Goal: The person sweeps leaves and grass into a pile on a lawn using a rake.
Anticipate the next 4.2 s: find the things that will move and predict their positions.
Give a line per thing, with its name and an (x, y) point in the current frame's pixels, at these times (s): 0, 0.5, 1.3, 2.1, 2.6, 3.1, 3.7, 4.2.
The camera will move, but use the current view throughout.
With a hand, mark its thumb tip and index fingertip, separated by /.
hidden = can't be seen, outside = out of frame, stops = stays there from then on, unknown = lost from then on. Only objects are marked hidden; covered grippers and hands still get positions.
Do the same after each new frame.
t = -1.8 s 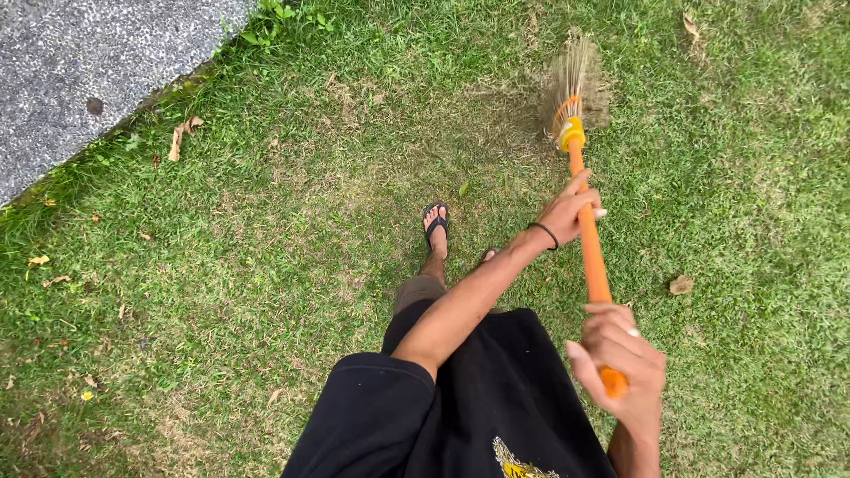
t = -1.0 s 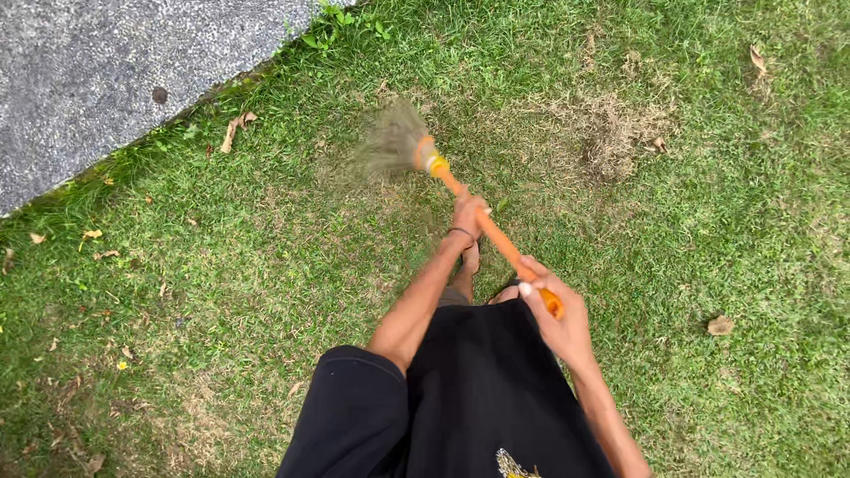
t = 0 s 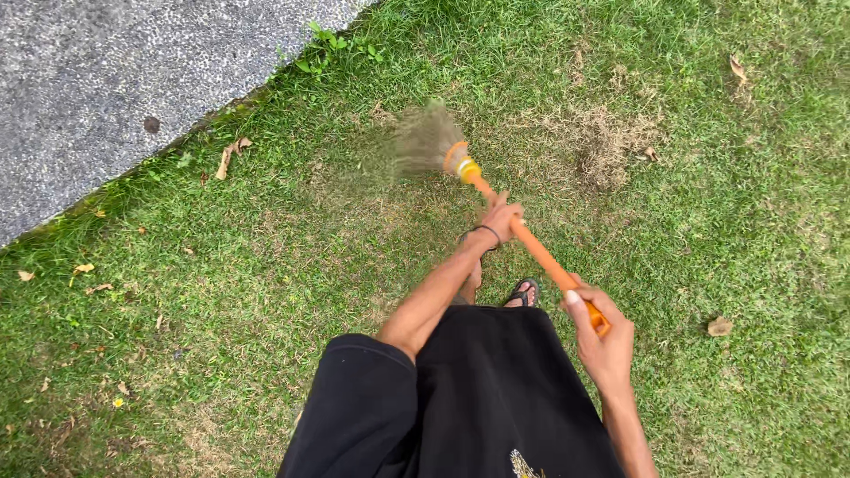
orange-handled stick broom: (502, 212) (492, 219) (559, 201) (627, 215) (604, 259) (768, 254) (755, 263) (777, 290)
pile of dry grass clippings: (602, 145) (602, 145) (602, 145) (631, 114) (682, 140) (735, 137) (718, 132) (711, 131)
left hand: (516, 227)/(519, 219) (492, 221)/(493, 214) (572, 203)/(558, 203) (633, 226)/(626, 224) (597, 256)/(592, 260) (761, 258)/(744, 251) (731, 257)/(718, 261) (745, 296)/(743, 294)
right hand: (568, 295)/(562, 294) (603, 291)/(589, 294) (627, 315)/(621, 327) (649, 336)/(639, 356) (753, 336)/(749, 366) outside (833, 373)/outside outside

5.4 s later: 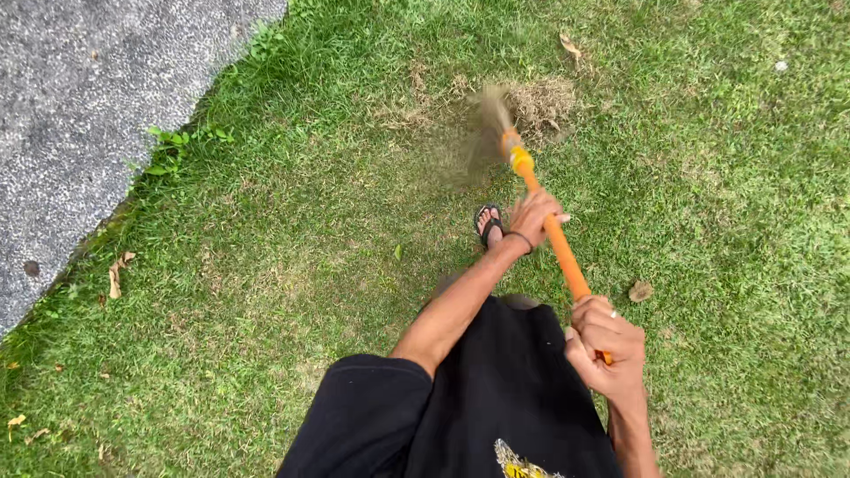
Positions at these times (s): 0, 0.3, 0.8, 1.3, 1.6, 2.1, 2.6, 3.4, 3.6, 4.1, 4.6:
orange-handled stick broom: (547, 218) (616, 198) (497, 161) (541, 118) (478, 133) (561, 118) (503, 156) (528, 122) (546, 117) (699, 107) (698, 113)
pile of dry grass clippings: (534, 105) (547, 78) (547, 72) (547, 72) (547, 72) (547, 72) (547, 72) (547, 72) (547, 72) (569, 36) (582, 42)
left hand: (555, 219)/(557, 219) (622, 210)/(619, 206) (499, 172)/(504, 167) (545, 130)/(540, 131) (486, 140)/(478, 130) (555, 139)/(555, 135) (501, 173)/(509, 165) (543, 143)/(537, 137) (555, 131)/(551, 126) (727, 126)/(690, 136) (696, 131)/(671, 149)
right hand: (569, 330)/(596, 361) (754, 342)/(754, 375) (561, 222)/(592, 245) (617, 221)/(646, 257) (534, 201)/(559, 221) (641, 192)/(667, 222) (594, 178)/(632, 196) (674, 124)/(669, 147) (636, 139)/(634, 168) outside (803, 182)/(812, 213)

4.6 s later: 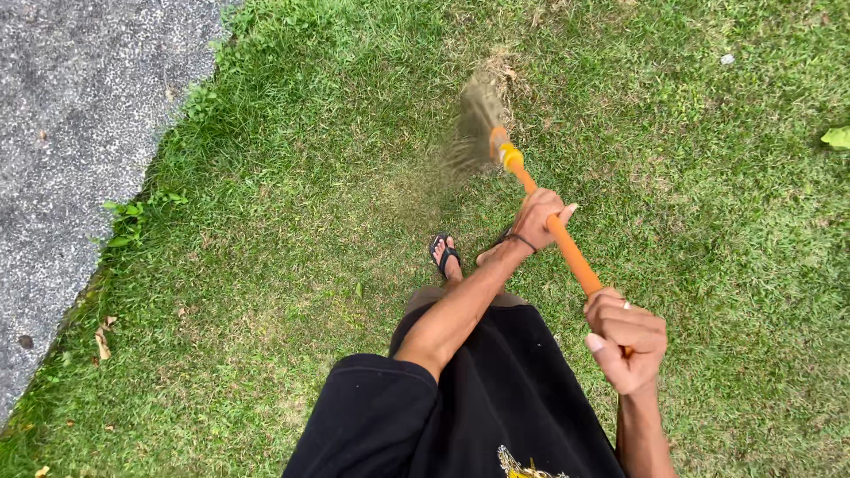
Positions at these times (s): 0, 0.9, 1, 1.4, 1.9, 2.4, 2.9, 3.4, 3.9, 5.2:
orange-handled stick broom: (549, 216) (607, 211) (621, 206) (614, 246) (677, 201) (608, 165) (768, 58) (753, 56) (769, 60) (657, 17)
pile of dry grass clippings: (489, 90) (586, 33) (586, 33) (586, 33) (586, 33) (586, 33) outside outside outside outside
left hand: (572, 208)/(557, 221) (620, 201)/(604, 214) (631, 196)/(615, 208) (620, 233)/(599, 253) (675, 196)/(654, 202) (607, 159)/(593, 170) (769, 67)/(738, 90) (745, 77)/(714, 97) (763, 88)/(724, 103) (640, 48)/(622, 60)
right hand: (587, 339)/(603, 360) (664, 323)/(686, 347) (676, 326)/(706, 352) (831, 334)/(811, 374) (790, 328)/(779, 374) (712, 225)/(706, 266) outside outside outside outside

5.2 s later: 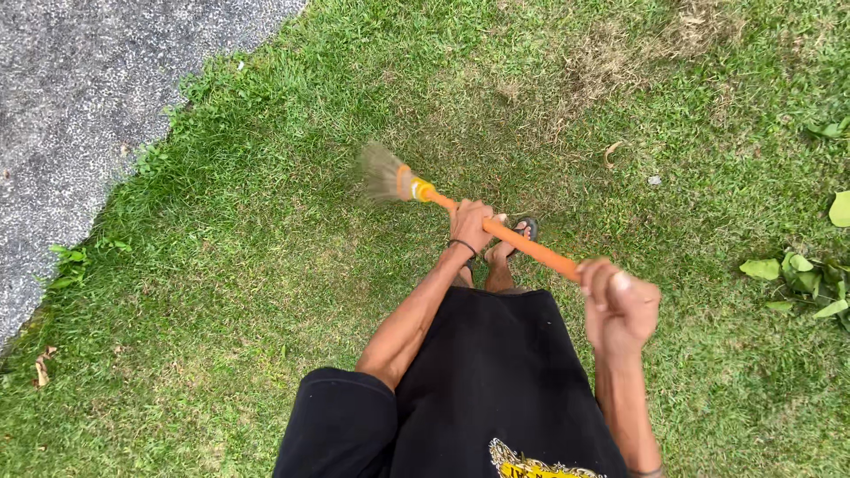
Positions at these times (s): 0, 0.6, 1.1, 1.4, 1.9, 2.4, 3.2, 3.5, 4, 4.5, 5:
orange-handled stick broom: (486, 223) (557, 216) (581, 194) (626, 215) (633, 188) (578, 205) (626, 197) (626, 181) (718, 151) (614, 153) (778, 61)
pile of dry grass clippings: (618, 56) (618, 56) (623, 45) (619, 39) (651, 30) (668, 28) (668, 28) (668, 28) outside outside outside
left hand: (507, 215)/(490, 223) (584, 214)/(558, 220) (608, 191)/(584, 201) (651, 221)/(619, 228) (648, 195)/(624, 198) (586, 207)/(561, 217) (629, 199)/(605, 206) (621, 186)/(602, 192) (701, 162)/(684, 160) (599, 159)/(590, 165) (767, 94)/(744, 97)
right hand: (618, 282)/(605, 312) (731, 369)/(722, 398) (581, 315)/(618, 351) (794, 440)/(774, 460) (627, 306)/(660, 344) (791, 255)/(764, 294) outside/(823, 371) (704, 262)/(703, 308) (837, 329)/(806, 355) (713, 210)/(708, 257) outside/(838, 224)

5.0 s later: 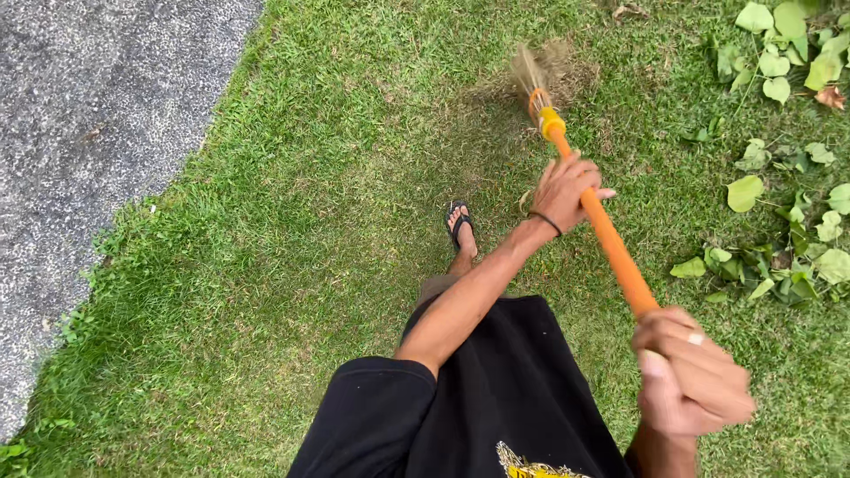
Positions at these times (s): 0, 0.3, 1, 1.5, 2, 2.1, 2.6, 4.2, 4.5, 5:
orange-handled stick broom: (587, 197) (507, 211) (567, 135) (458, 150) (556, 99) (542, 118) (547, 85) (594, 176) (607, 119) (662, 206)
pile of dry grass clippings: (555, 74) (537, 68) (555, 29) (575, 65) stops
left hand: (606, 190)/(590, 193) (532, 210)/(518, 221) (587, 144)/(574, 152) (471, 159)/(463, 162) (570, 114)/(553, 118) (552, 133)/(539, 137) (563, 100)/(551, 106) (618, 173)/(599, 191) (626, 145)/(609, 153) (695, 200)/(665, 216)
right hand: (639, 351)/(646, 393) (716, 310)/(695, 336) (591, 234)/(606, 270) (568, 167)/(572, 201) (678, 188)/(670, 230) (730, 198)/(712, 240) (556, 158)/(580, 198) (844, 267)/(829, 303) (663, 173)/(670, 211) outside/(836, 366)

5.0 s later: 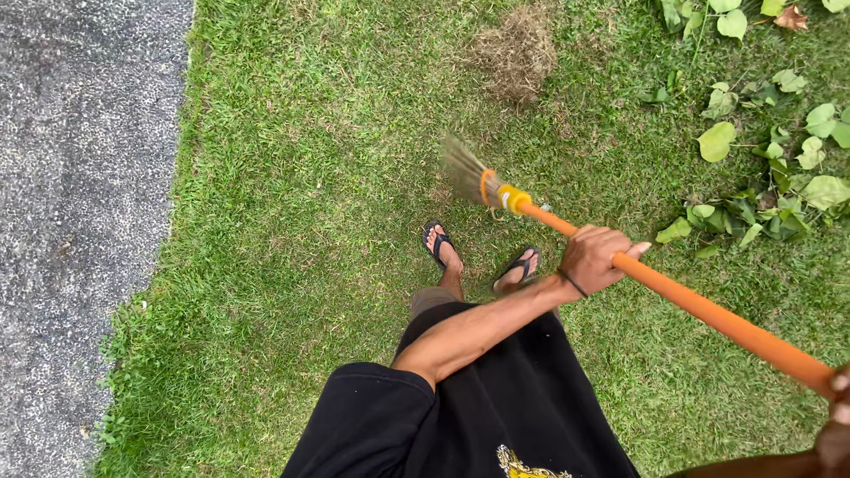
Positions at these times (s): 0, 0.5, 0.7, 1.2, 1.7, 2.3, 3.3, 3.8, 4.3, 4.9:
orange-handled stick broom: (614, 258) (668, 220) (742, 199) (691, 204) (813, 182) (848, 168) (740, 16) (694, 58) (747, 6) (647, 29)
pile of dry grass clippings: (515, 54) (515, 54) (515, 54) (515, 54) outside outside outside outside stops
left hand: (644, 250)/(619, 264) (669, 204)/(644, 216) (734, 182)/(702, 192) (657, 181)/(645, 196) (768, 166)/(746, 175) (802, 156)/(780, 153) (710, 40)/(695, 49) (679, 78)/(657, 95) (733, 53)/(699, 68) (631, 58)/(609, 77)
right hand: (814, 403)/(802, 415) (821, 354)/(820, 372) outside outside outside outside (844, 102)/outside outside outside (798, 42)/(801, 101)

